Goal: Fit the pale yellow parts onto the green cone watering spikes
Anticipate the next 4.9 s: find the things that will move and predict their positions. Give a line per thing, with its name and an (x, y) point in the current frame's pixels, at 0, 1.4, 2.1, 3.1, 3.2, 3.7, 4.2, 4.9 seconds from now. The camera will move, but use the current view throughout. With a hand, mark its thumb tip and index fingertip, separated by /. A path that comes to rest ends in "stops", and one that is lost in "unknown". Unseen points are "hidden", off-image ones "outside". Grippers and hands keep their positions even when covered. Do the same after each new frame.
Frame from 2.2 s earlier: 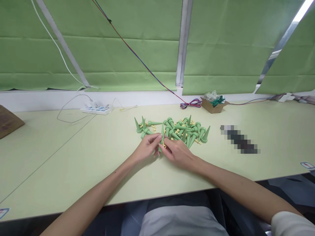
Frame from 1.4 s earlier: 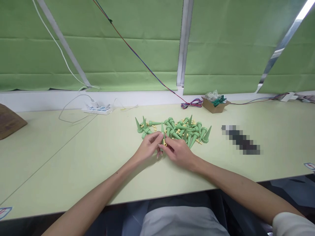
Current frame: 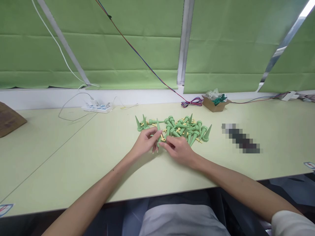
green cone watering spike: (159, 131) (160, 151) (160, 151) (160, 151) (160, 151) (160, 151) (159, 141) (158, 137)
pale yellow valve part: (162, 138) (165, 149) (164, 149) (164, 149) (164, 149) (165, 150) (164, 142) (163, 138)
left hand: (165, 132)/(159, 140) (161, 141)/(161, 146) (164, 134)/(161, 141) (160, 128)/(159, 143) (163, 133)/(158, 145) (161, 145)/(160, 143) (160, 138)/(158, 136) (158, 133)/(155, 132)
right hand: (161, 143)/(171, 150) (166, 137)/(176, 146) (166, 137)/(166, 136) (167, 137)/(168, 140) stops

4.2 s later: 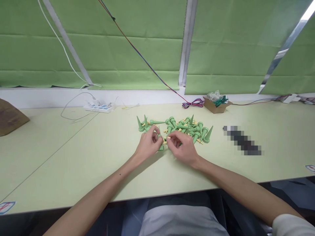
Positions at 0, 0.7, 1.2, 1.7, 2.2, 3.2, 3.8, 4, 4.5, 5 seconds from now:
green cone watering spike: (160, 142) (159, 137) (161, 135) (163, 133) (164, 131) (161, 133) (160, 136) stops
pale yellow valve part: (165, 143) (164, 138) (165, 138) (167, 137) (169, 138) (167, 139) stops
left hand: (161, 138)/(160, 136) (160, 133)/(157, 132) (162, 130)/(160, 131) (164, 130)/(164, 127) (166, 133)/(168, 129) (168, 135)/(166, 136) (167, 134)/(165, 137) stops
right hand: (169, 139)/(169, 141) (169, 139)/(168, 142) (167, 140)/(166, 141) (169, 139)/(168, 140) (168, 139)/(169, 141) (166, 140)/(166, 142) (166, 139)/(166, 141) (166, 140)/(166, 141) (167, 138)/(164, 137) (166, 139)/(166, 141)

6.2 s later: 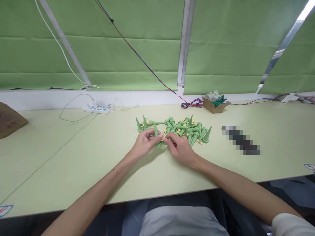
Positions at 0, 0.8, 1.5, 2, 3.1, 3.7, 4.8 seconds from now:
right hand: (166, 140)/(166, 144) (166, 140)/(167, 144) (166, 140)/(167, 145) (166, 139)/(167, 145) (164, 139)/(172, 149) (164, 141)/(165, 146) (164, 141)/(167, 148)

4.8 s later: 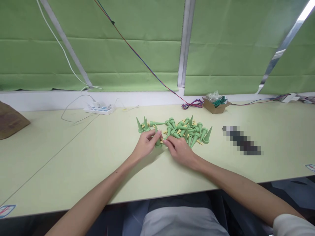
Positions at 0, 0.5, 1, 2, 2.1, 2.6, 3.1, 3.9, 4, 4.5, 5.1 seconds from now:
green cone watering spike: (157, 138) (157, 140) (157, 137) (158, 137) (158, 137) (158, 137) (158, 137) (159, 140) (159, 141) (162, 142) (166, 143)
pale yellow valve part: (162, 141) (163, 140) (164, 141) (164, 143) (164, 143) (164, 143) (163, 143) (160, 149) (161, 149) (163, 150) (166, 152)
left hand: (162, 131)/(160, 141) (160, 128)/(159, 139) (165, 136)/(163, 140) (165, 136)/(161, 141) (165, 137)/(161, 142) (165, 137)/(162, 142) (165, 138)/(162, 142) (164, 135)/(156, 146) (165, 136)/(156, 146) (168, 140)/(166, 142) (170, 143)/(168, 146)
right hand: (165, 141)/(167, 148) (164, 143)/(163, 142) (165, 143)/(168, 149) (165, 144)/(166, 146) (165, 144)/(166, 147) (164, 144)/(168, 149) (164, 144)/(169, 150) (177, 132)/(175, 135) (176, 132)/(175, 133) (170, 134)/(170, 140) (173, 132)/(173, 140)

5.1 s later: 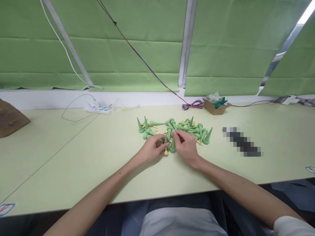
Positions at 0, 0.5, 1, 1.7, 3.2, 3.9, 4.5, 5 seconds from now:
green cone watering spike: (166, 144) (168, 147) (170, 150) (164, 140) (162, 126) (162, 126) (163, 119) (163, 119)
pale yellow valve part: (166, 152) (169, 152) (166, 153) (162, 147) (158, 129) (159, 130) hidden hidden
green cone watering spike: (159, 142) (159, 142) (159, 142) (159, 142) (159, 142) (159, 142) (159, 142) (152, 141)
left hand: (171, 144)/(168, 146) (169, 147)/(171, 144) (153, 141)/(160, 136) unknown
right hand: (174, 132)/(173, 140) (166, 138)/(169, 141) (170, 137)/(174, 144) (161, 130)/(166, 138) (164, 118)/(162, 118) (161, 119)/(162, 115) (156, 133)/(154, 131) (152, 128)/(152, 125)

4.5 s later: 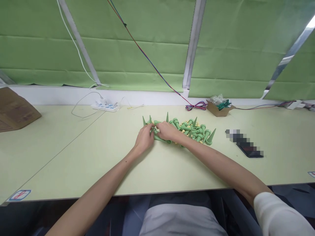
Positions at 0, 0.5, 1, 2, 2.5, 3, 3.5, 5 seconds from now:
left hand: (153, 131)/(156, 128) (154, 127)/(152, 123) (155, 125)/(153, 127) (157, 128)/(155, 130) (159, 130)/(155, 132) stops
right hand: (160, 132)/(158, 130) (156, 127)/(156, 124) (157, 126)/(154, 126) (159, 127)/(157, 126) (158, 128)/(157, 127) (159, 127)/(158, 127) (160, 127)/(159, 126) (168, 133)/(164, 132)

